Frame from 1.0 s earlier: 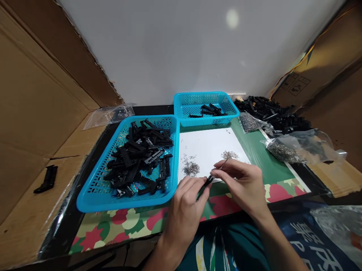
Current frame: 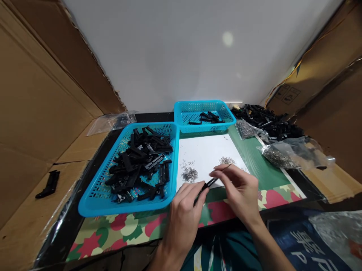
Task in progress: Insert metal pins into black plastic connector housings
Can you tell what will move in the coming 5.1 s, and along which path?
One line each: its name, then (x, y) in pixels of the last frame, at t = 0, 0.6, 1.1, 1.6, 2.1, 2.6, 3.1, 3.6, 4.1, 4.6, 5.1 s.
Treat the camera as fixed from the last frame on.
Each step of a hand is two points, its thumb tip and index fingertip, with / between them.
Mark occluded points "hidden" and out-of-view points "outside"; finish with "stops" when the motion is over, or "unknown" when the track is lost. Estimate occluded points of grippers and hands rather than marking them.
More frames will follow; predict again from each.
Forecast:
black plastic connector housing: (207, 186) (219, 147) (214, 120) hidden hidden hidden hidden hidden hidden hidden hidden
black plastic connector housing: hidden hidden hidden (129, 160) (226, 182) (220, 172) (214, 174) (215, 183) stops
thin metal pick tool: (223, 168) hidden hidden hidden hidden hidden hidden hidden (224, 176) (222, 175) (222, 178)
left hand: (205, 190)/(210, 187) (193, 195)/(196, 182) (149, 166)/(148, 164) (140, 150)/(139, 157) (225, 202)/(230, 187) (228, 188)/(229, 183) (225, 185)/(218, 190) (216, 190)/(220, 173) (214, 194)/(221, 180) stops
right hand: (218, 172)/(215, 173) (221, 137)/(224, 150) (216, 124)/(214, 125) (246, 163)/(246, 167) (247, 163)/(247, 166) (230, 181)/(229, 185) (225, 188)/(220, 191) (228, 175)/(225, 180) (224, 175)/(222, 180) (223, 175)/(220, 178) (224, 175)/(221, 181)

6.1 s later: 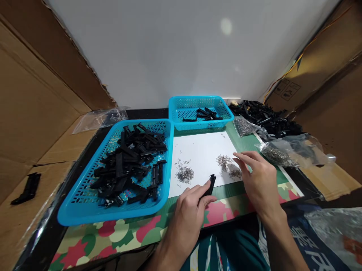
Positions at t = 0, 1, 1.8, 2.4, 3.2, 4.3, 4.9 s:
black plastic connector housing: (210, 185) (214, 184) (200, 178) (201, 180) (197, 173) (204, 176) (201, 182)
left hand: (206, 195)/(218, 184) (207, 196)/(217, 181) (205, 198)/(214, 190) (205, 198)/(216, 192) (208, 194)/(211, 190) (202, 190)/(209, 200) (201, 197)/(192, 175)
right hand: (238, 158)/(231, 158) (216, 167)/(220, 171) (192, 159)/(191, 158) (194, 158)/(194, 161) (215, 190)/(219, 193) (221, 192)/(211, 199) (214, 196)/(210, 199)

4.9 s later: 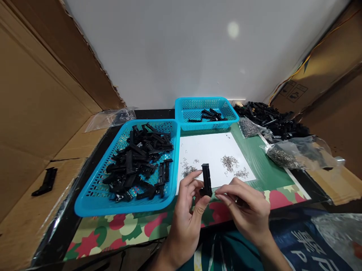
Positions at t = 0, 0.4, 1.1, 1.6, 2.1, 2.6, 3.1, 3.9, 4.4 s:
black plastic connector housing: (206, 180) (209, 181) (213, 183) (219, 185) (208, 182) (206, 189) (209, 185) (221, 128) hidden
thin metal pick tool: hidden hidden hidden hidden hidden (218, 170) (213, 176) hidden hidden
left hand: (207, 194)/(198, 172) (207, 195)/(199, 172) (211, 196)/(213, 175) (214, 195)/(215, 174) (204, 190)/(208, 186) (204, 191)/(210, 190) (202, 191)/(209, 193) (166, 173)/(171, 164) (152, 155)/(150, 155)
right hand: (219, 193)/(216, 196) (220, 192)/(214, 195) (217, 197)/(211, 197) (230, 186)/(219, 189) (226, 177)/(214, 174) (211, 175)/(209, 179) (208, 179)/(208, 190) (226, 125)/(225, 129) (224, 125)/(221, 121)

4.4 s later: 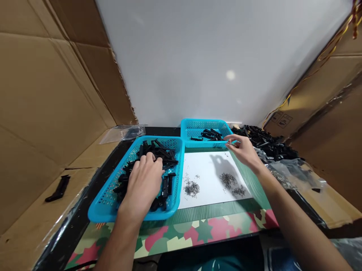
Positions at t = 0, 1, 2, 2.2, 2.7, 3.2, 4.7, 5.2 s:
black plastic connector housing: hidden (214, 188) (211, 189) (212, 187) (222, 184) (217, 195) stops
left hand: (161, 168)/(160, 168) (215, 191)/(208, 174) (222, 196)/(222, 205) (222, 192)/(224, 196) (231, 188)/(233, 196) (219, 205)/(220, 191) (214, 204)/(221, 203) (214, 205)/(221, 203)
right hand: (226, 144)/(222, 141) (229, 190)/(227, 192) (224, 192)/(224, 197) (228, 189)/(227, 195) (233, 185)/(232, 191) (232, 188)/(232, 194) (238, 178)/(232, 176) (228, 180)/(226, 186)

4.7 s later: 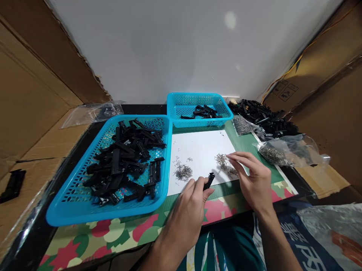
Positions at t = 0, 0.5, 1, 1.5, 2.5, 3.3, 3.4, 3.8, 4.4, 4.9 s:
black plastic connector housing: (209, 181) (209, 181) (209, 185) (207, 180) (198, 161) (200, 160) (200, 159) (199, 174) (200, 186) (203, 186)
thin metal pick tool: (227, 156) (226, 162) (226, 145) hidden hidden (220, 193) (223, 191) (215, 173) (204, 162) (196, 154)
left hand: (205, 189)/(213, 187) (205, 189)/(213, 188) (213, 192)/(215, 181) (210, 197)/(216, 206) (207, 172)/(212, 176) (210, 172)/(211, 184) (206, 171)/(213, 183) (201, 185)/(202, 184) (202, 203)/(207, 204) (205, 208)/(212, 204)
right hand: (232, 160)/(226, 159) (220, 164)/(219, 170) (224, 146)/(218, 150) (180, 152)/(178, 152) (208, 169)/(209, 173) (219, 180)/(212, 180) (220, 179)/(215, 182) (218, 172)/(213, 175) (206, 162)/(201, 164) (195, 156)/(191, 158)

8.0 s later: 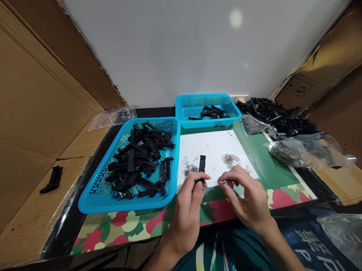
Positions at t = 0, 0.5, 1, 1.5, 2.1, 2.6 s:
black plastic connector housing: (202, 166) (207, 176) (209, 178) (208, 178) (209, 180) (214, 182)
thin metal pick tool: (223, 183) (215, 194) (219, 195) (215, 198) (217, 202) (221, 200)
left hand: (200, 183)/(208, 179) (204, 190)/(201, 166) (205, 191)/(206, 169) (204, 192)/(204, 170) (204, 194)/(204, 170) (203, 184)/(204, 180)
right hand: (222, 181)/(219, 185) (218, 187)/(211, 192) (220, 187)/(213, 194) (220, 190)/(211, 193) (221, 189)/(207, 195) (223, 186)/(211, 193)

